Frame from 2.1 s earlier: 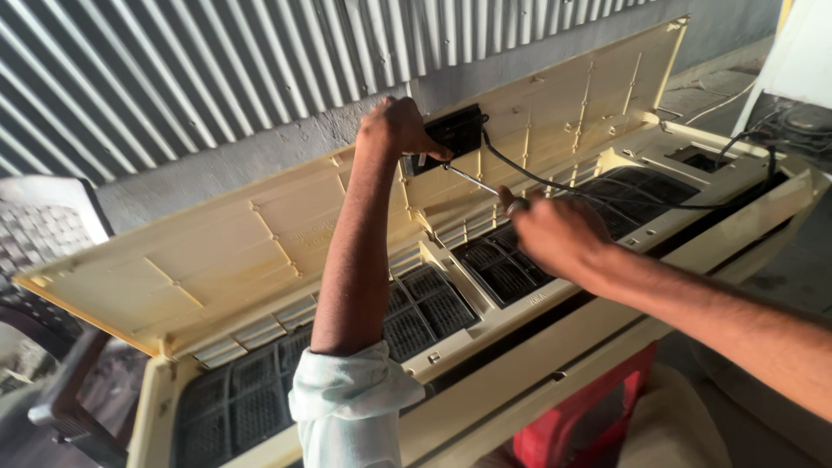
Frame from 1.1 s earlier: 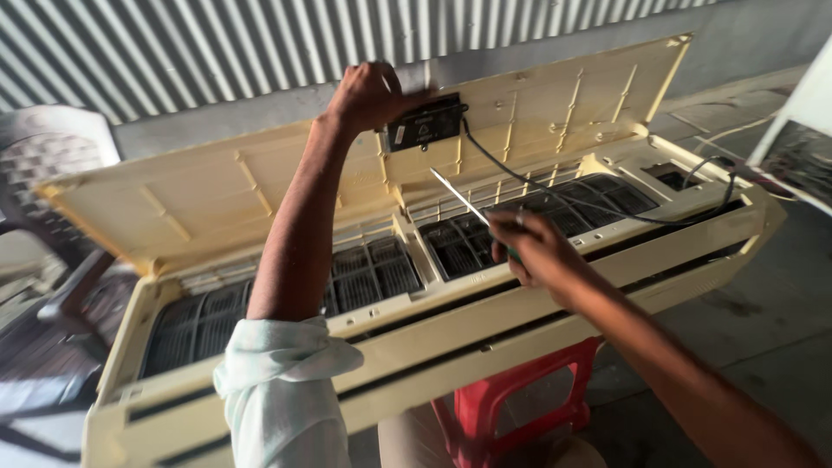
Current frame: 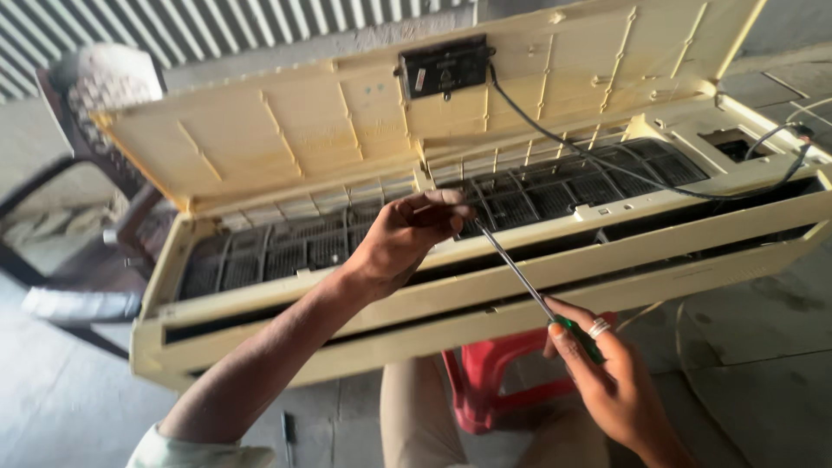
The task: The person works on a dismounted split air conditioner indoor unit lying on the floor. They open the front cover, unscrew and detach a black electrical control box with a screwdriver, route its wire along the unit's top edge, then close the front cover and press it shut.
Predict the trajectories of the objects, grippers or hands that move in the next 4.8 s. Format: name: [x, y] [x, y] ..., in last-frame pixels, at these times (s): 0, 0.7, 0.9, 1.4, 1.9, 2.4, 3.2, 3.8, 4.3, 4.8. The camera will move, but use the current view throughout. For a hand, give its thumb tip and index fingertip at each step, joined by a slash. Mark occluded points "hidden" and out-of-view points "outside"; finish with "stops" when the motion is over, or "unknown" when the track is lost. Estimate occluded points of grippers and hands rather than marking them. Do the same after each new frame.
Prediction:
green-handled screwdriver: [539, 302] [485, 269] [481, 271] [478, 253] [472, 244] [461, 152] [450, 128] [449, 127] [438, 109] [427, 102]
small screw: [473, 218] [421, 195] [417, 202] [424, 197] [424, 169] hidden hidden hidden hidden hidden
left hand: [452, 225]/[459, 198] [412, 201]/[423, 183] [406, 205]/[419, 188] [411, 197]/[426, 185] [411, 166]/[427, 150] [391, 96]/[381, 48] [411, 82]/[391, 54] [414, 83]/[393, 54] stops
right hand: [555, 336]/[544, 301] [503, 304]/[496, 270] [491, 298]/[487, 268] [505, 296]/[486, 258] [485, 272]/[478, 247] [459, 164]/[463, 144] [450, 142]/[457, 128] [452, 145]/[457, 128] [447, 133]/[453, 110] [434, 122]/[441, 95]

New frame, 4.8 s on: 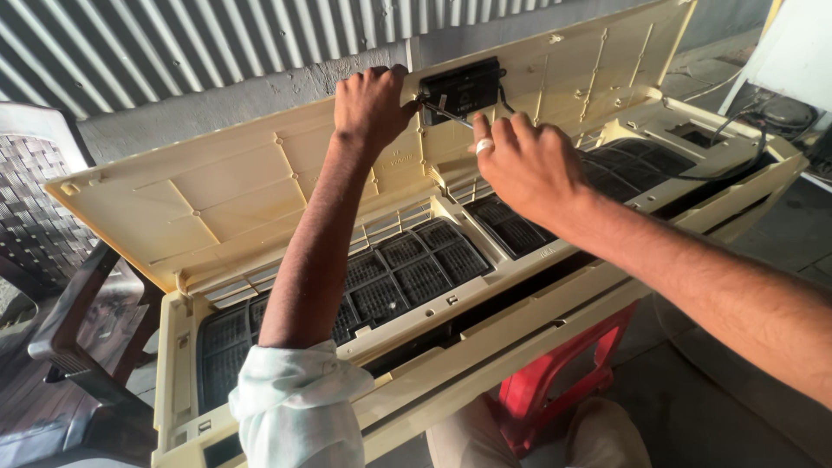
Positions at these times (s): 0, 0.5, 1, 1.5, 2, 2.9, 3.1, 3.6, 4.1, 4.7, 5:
green-handled screwdriver: [468, 125] [467, 122] [466, 115] [474, 116] [478, 124] [471, 128] [479, 123] [467, 132] [509, 141] [512, 156] [513, 158]
left hand: [422, 107]/[396, 84] [421, 109]/[396, 83] [422, 107]/[396, 82] [420, 105]/[398, 81] [422, 104]/[397, 84] [425, 104]/[399, 85] [424, 105]/[397, 83] [422, 106]/[392, 89] [425, 115]/[395, 66] [453, 134]/[445, 49] [461, 133]/[445, 52]
right hand: [478, 143]/[483, 116] [484, 137]/[494, 133] [487, 132]/[496, 123] [490, 126]/[505, 120] [494, 135]/[490, 112] [485, 151]/[487, 134] [498, 134]/[494, 102] [475, 147]/[476, 136] [514, 149]/[515, 139] [524, 178]/[522, 158] [522, 180]/[521, 160]

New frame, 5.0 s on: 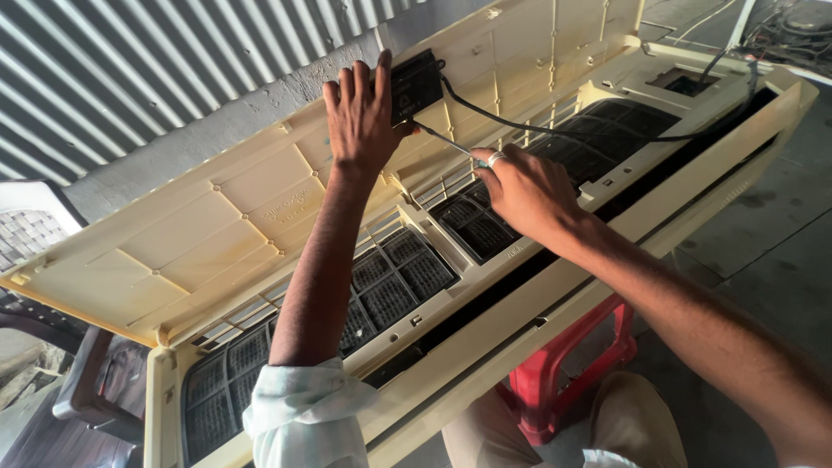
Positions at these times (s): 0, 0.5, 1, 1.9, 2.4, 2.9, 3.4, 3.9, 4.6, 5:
green-handled screwdriver: [468, 152] [468, 156] [468, 153] [459, 141] [455, 140] [468, 136] [517, 87] [501, 91] stops
left hand: [419, 131]/[379, 52] [416, 133]/[379, 51] [416, 130]/[379, 52] [399, 125]/[379, 47] [400, 121]/[380, 57] [409, 131]/[380, 51] [434, 79]/[411, 48] [431, 86]/[424, 39] [453, 79]/[425, 41] [452, 78]/[425, 41]
right hand: [482, 174]/[478, 153] [480, 175]/[477, 156] [481, 175]/[478, 156] [469, 160]/[466, 150] [479, 176]/[479, 166] [484, 153]/[482, 141] [534, 107]/[526, 94] [517, 111]/[512, 91] [520, 117]/[516, 97] [529, 113]/[509, 91]

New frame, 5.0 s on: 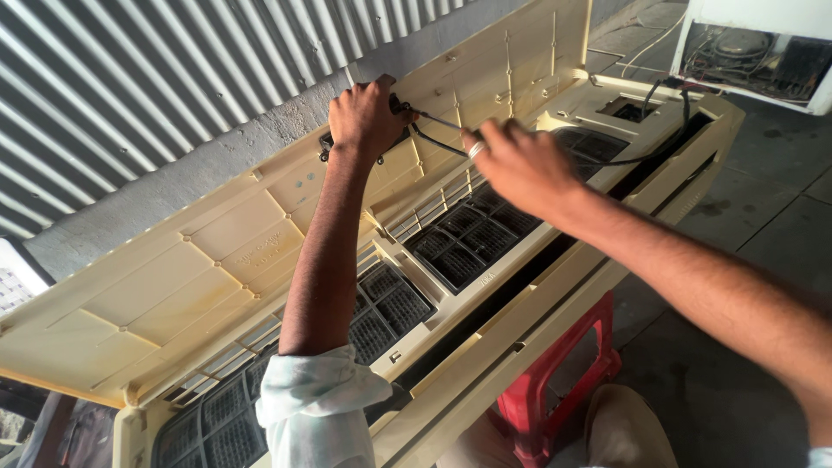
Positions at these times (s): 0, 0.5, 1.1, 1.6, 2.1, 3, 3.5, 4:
green-handled screwdriver: [464, 130] [466, 131] [642, 324] [603, 174] [517, 168] [511, 138] [447, 95] [446, 89]
black control box cable: [588, 164] [588, 164] [588, 164] [588, 164] [544, 158] [555, 132] [544, 112] [559, 91]
left hand: [418, 118]/[389, 85] [415, 117]/[388, 87] [422, 109]/[395, 80] [404, 115]/[384, 86] [412, 149]/[409, 119] [409, 149]/[388, 62] [418, 116]/[391, 70] [424, 104]/[389, 66]
right hand: [491, 149]/[470, 129] [470, 144]/[468, 134] [654, 357]/[649, 344] [605, 182]/[598, 168] [518, 177]/[520, 167] [523, 144]/[511, 142] [435, 110]/[439, 107] [436, 98]/[437, 92]

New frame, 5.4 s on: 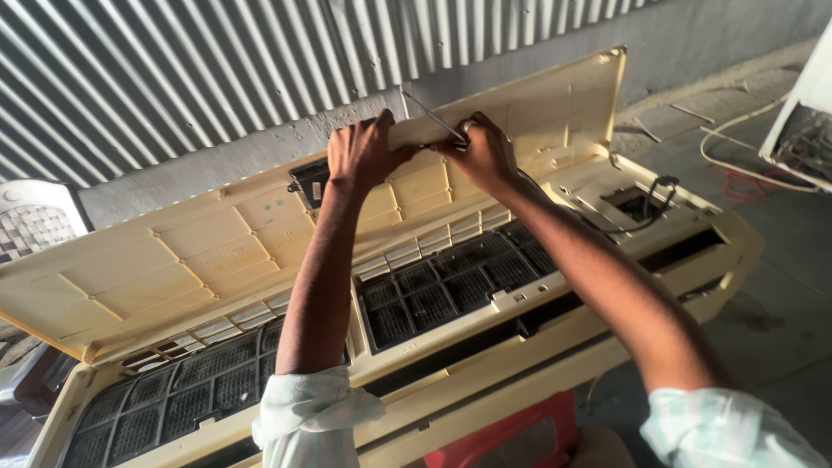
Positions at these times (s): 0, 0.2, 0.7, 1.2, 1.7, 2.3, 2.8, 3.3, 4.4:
green-handled screwdriver: [459, 135] [494, 145] [530, 164] [515, 162] [509, 167] [511, 169] [507, 173] [514, 171] [583, 174]
black control box cable: [533, 183] [495, 154] [504, 171] [496, 165] [493, 166] [493, 164] [493, 167] [496, 165] [552, 179]
left hand: [418, 151]/[386, 125] [417, 151]/[391, 122] [477, 167]/[480, 157] [472, 174]/[470, 171] [478, 174]/[474, 174] [475, 178]/[477, 169] [477, 166]/[460, 89] [479, 165]/[455, 89] [544, 181]/[546, 160]
right hand: [438, 151]/[449, 140] [477, 153]/[477, 144] [511, 176]/[509, 170] [496, 171]/[505, 164] [498, 171]/[506, 165] [500, 171]/[505, 163] [502, 175]/[501, 168] [507, 174]/[506, 165] [591, 189]/[575, 175]

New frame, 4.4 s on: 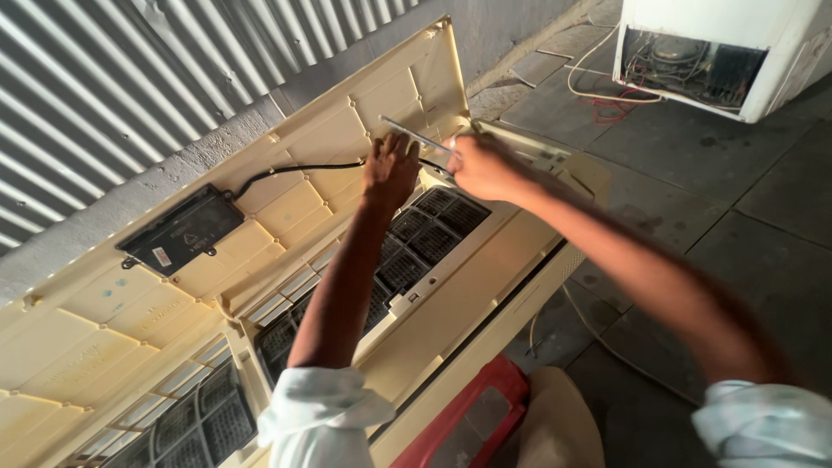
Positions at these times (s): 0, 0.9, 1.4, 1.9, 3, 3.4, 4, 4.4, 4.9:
green-handled screwdriver: [449, 151] [453, 134] [455, 130] [443, 133] [434, 135] [436, 134] [437, 136] stops
black control box cable: [424, 162] [423, 144] [425, 146] [424, 145] [420, 149] [421, 147] [365, 166] stops
left hand: [422, 164]/[418, 143] [419, 155]/[413, 154] [409, 163]/[417, 148] [414, 159]/[415, 146] [407, 167]/[406, 159] [408, 163]/[409, 156] [418, 152]/[412, 153] stops
right hand: [460, 163]/[443, 153] [440, 153]/[450, 137] [438, 147]/[448, 137] [448, 142]/[446, 130] [436, 144]/[440, 139] [437, 144]/[439, 138] [432, 141]/[441, 138] [431, 146]/[437, 142] [424, 146]/[436, 144]

